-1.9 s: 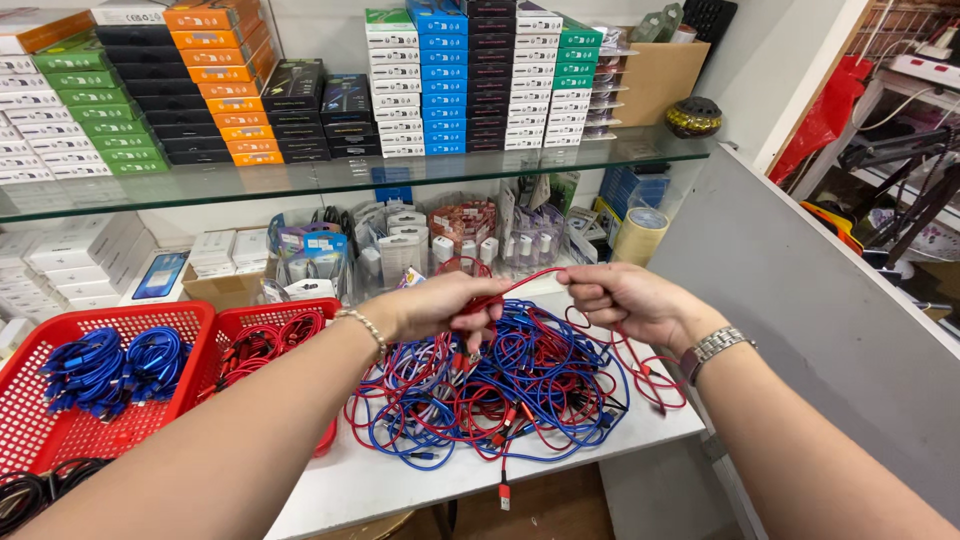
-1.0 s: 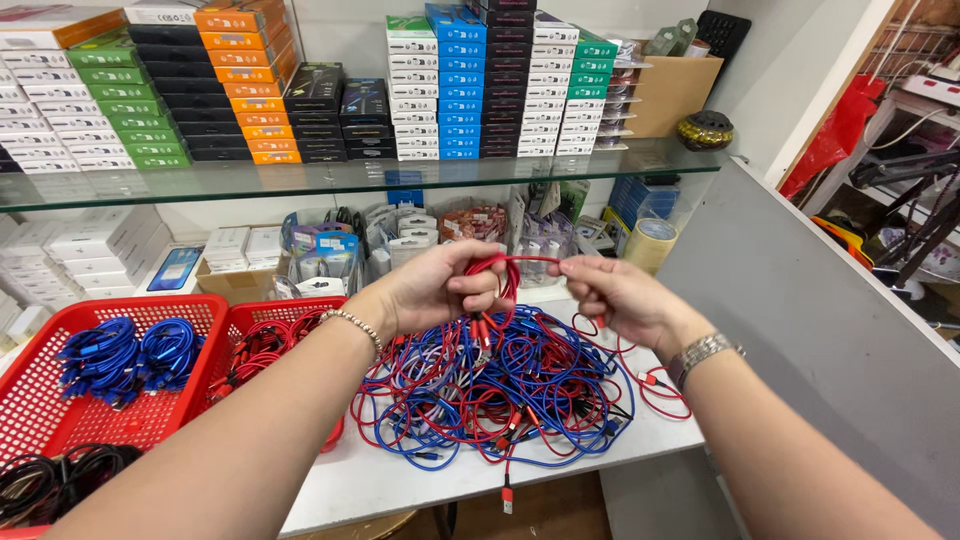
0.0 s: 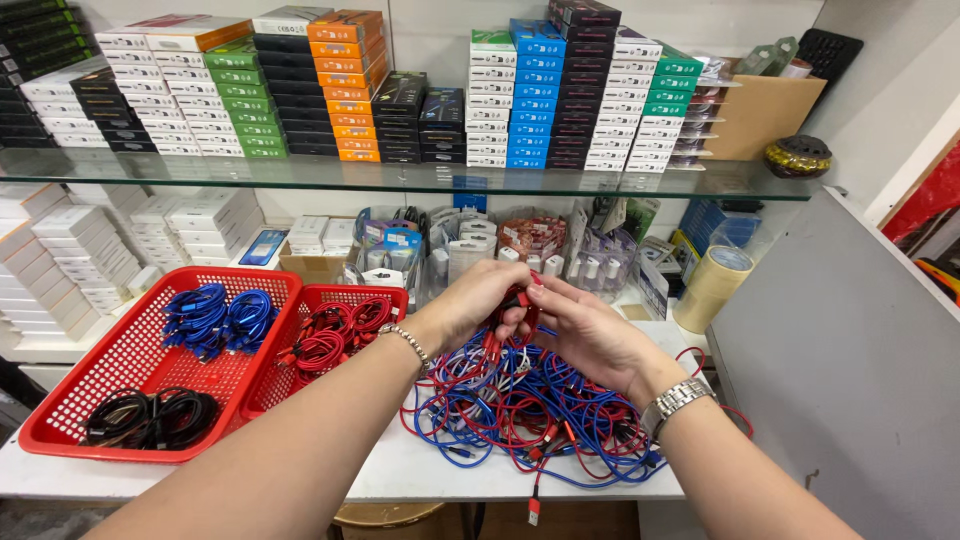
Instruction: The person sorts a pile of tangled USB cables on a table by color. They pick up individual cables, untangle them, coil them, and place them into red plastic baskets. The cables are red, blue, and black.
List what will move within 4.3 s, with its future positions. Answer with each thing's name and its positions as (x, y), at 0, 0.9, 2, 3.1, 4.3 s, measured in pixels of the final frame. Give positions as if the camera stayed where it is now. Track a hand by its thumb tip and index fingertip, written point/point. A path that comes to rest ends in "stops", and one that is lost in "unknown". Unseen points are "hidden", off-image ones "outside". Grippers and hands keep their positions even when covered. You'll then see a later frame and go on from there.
red USB cable: (516, 307) (403, 296) (340, 361) (362, 363) (362, 363)
blue USB cable: hidden hidden hidden (555, 238) (598, 279)
left hand: (529, 271)/(534, 298) (418, 302)/(410, 292) (354, 375)/(356, 375) (512, 313)/(509, 316) (546, 266)/(552, 277)
right hand: (538, 290)/(524, 282) (434, 304)/(430, 306) (366, 360)/(364, 358) (588, 214)/(578, 199) (633, 253)/(615, 263)

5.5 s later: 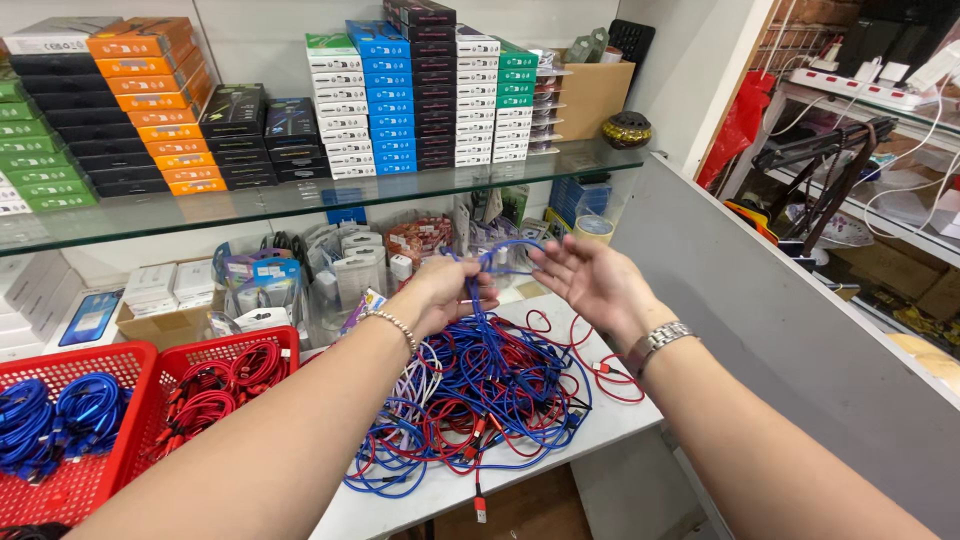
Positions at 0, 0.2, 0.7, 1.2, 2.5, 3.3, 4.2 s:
blue USB cable: (492, 258) (491, 268) (504, 222) (538, 256) (468, 238) (559, 238) (544, 238)
left hand: (478, 261)/(484, 267) (482, 272)/(489, 278) (430, 311)/(450, 316) (523, 254)/(513, 239) (431, 226)/(442, 245) (537, 379)/(529, 346) (455, 307)/(453, 319)
right hand: (571, 237)/(556, 242) (538, 245)/(518, 276) (622, 218)/(608, 229) (547, 233)/(535, 233) (562, 331)/(549, 335) (606, 213)/(609, 207) (638, 196)/(639, 185)

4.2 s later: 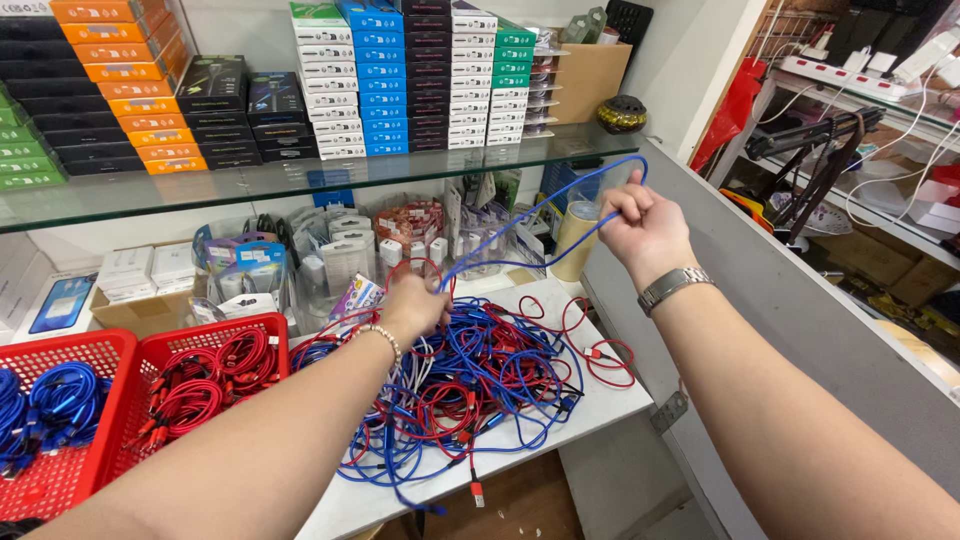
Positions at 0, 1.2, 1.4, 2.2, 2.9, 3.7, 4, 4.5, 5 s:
blue USB cable: (540, 225) (495, 267) (473, 282) (455, 216) (441, 256) (471, 272) (425, 257) (476, 264) (457, 296)
left hand: (448, 295)/(446, 307) (450, 288)/(453, 305) (457, 278)/(463, 295) (426, 201)/(448, 213) (432, 216)/(456, 219) (448, 225)/(473, 233) (438, 245)/(445, 257) (444, 212)/(458, 221) (466, 287)/(461, 317)
right hand: (636, 182)/(638, 171) (550, 273)/(537, 285) (510, 289)/(499, 290) (527, 231)/(521, 246) (503, 301)/(496, 314) (500, 280)/(497, 296) (462, 342)/(443, 365) (502, 275)/(504, 291) (515, 283)/(501, 296)

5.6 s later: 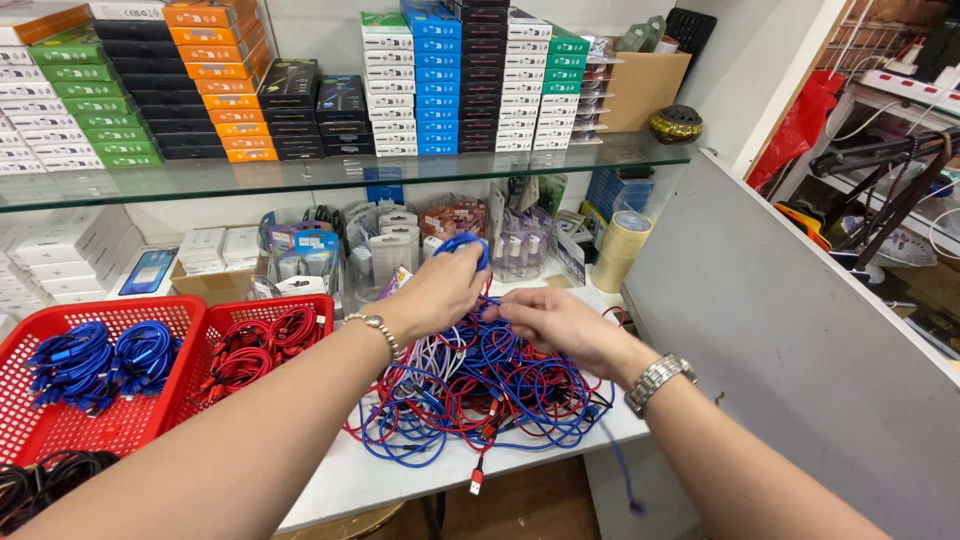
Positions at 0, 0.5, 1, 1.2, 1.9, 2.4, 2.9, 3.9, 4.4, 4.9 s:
blue USB cable: (468, 255) (485, 251) (471, 290) (485, 291) (463, 267) (445, 277) (425, 259) (459, 294) (388, 301) (215, 352)
left hand: (493, 260)/(485, 274) (465, 200)/(477, 207) (481, 262)/(478, 294) (475, 242)/(475, 262) (446, 257)/(452, 262) (434, 269)/(439, 277) (429, 256)/(425, 265) (445, 283)/(453, 282) (373, 298)/(352, 293) (174, 357)/(171, 352)
right hand: (504, 311)/(489, 325) (501, 288)/(490, 300) (511, 270)/(499, 279) (509, 264)/(490, 266) (492, 290)/(482, 293) (470, 300)/(466, 302) (445, 293)/(446, 280) (452, 267)/(444, 277) (401, 292)/(398, 297) (213, 330)/(209, 338)

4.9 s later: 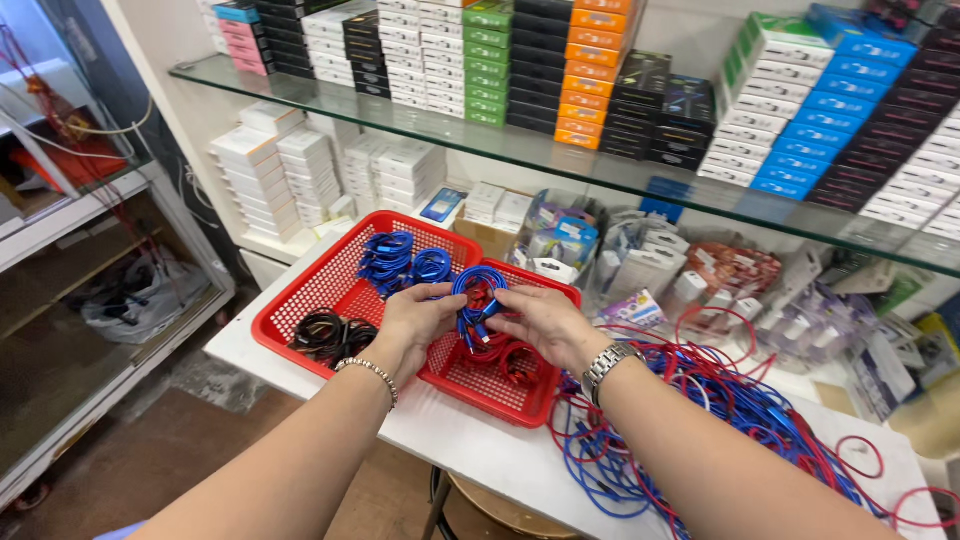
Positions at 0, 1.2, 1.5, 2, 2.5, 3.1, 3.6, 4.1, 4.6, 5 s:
blue USB cable: (478, 303) (408, 328) stops
blue USB cable: hidden hidden hidden hidden hidden hidden hidden hidden (766, 460) outside
tangled pile of cables: (705, 428) (705, 428) (705, 428) (705, 428) (770, 478) (768, 474) (816, 485) (808, 471) (809, 487) outside
left hand: (461, 298)/(457, 291) (399, 300)/(382, 291) (460, 273)/(457, 270) (664, 324)/(655, 324) (696, 325)/(687, 332) (656, 326)/(639, 320) (759, 409)/(744, 379) (724, 440)/(710, 434) (738, 408)/(732, 418) (764, 340)/(768, 323)
right hand: (498, 290)/(489, 294) (412, 300)/(412, 300) (470, 277)/(469, 270) (700, 345)/(695, 339) (749, 391)/(732, 382) (782, 432)/(793, 415) (813, 415)/(807, 407) (848, 475)/(826, 401) (794, 475)/(777, 474) outside

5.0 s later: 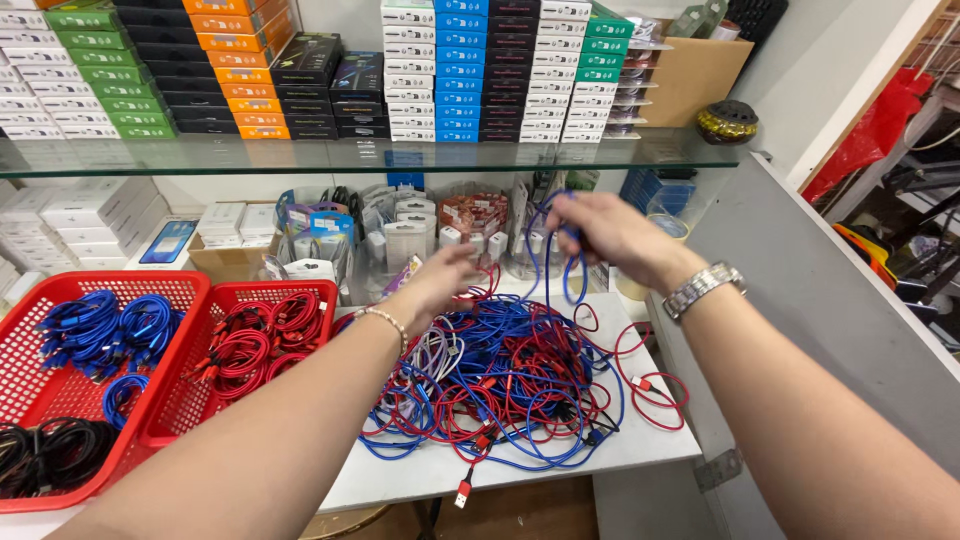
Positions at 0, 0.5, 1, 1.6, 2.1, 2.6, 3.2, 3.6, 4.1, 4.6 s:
blue USB cable: (555, 247) (579, 212) (494, 200) (508, 254) (539, 244) (535, 223) (480, 241) (477, 257) (472, 260) (439, 273)
left hand: (464, 270)/(469, 254) (533, 288)/(522, 274) (497, 191)/(509, 209) (440, 251)/(450, 256) (494, 275)/(495, 286) (465, 224)/(459, 245) (409, 232)/(441, 246) (497, 251)/(510, 271) (485, 257)/(494, 289) (370, 251)/(388, 265)
right hand: (557, 200)/(554, 230) (600, 129)/(589, 174) (523, 267)/(517, 255) (590, 278)/(591, 302) (561, 182)/(547, 205) (602, 200)/(580, 213) (583, 231)/(566, 243) (538, 242)/(532, 253) (523, 276)/(513, 299) (599, 301)/(595, 317)

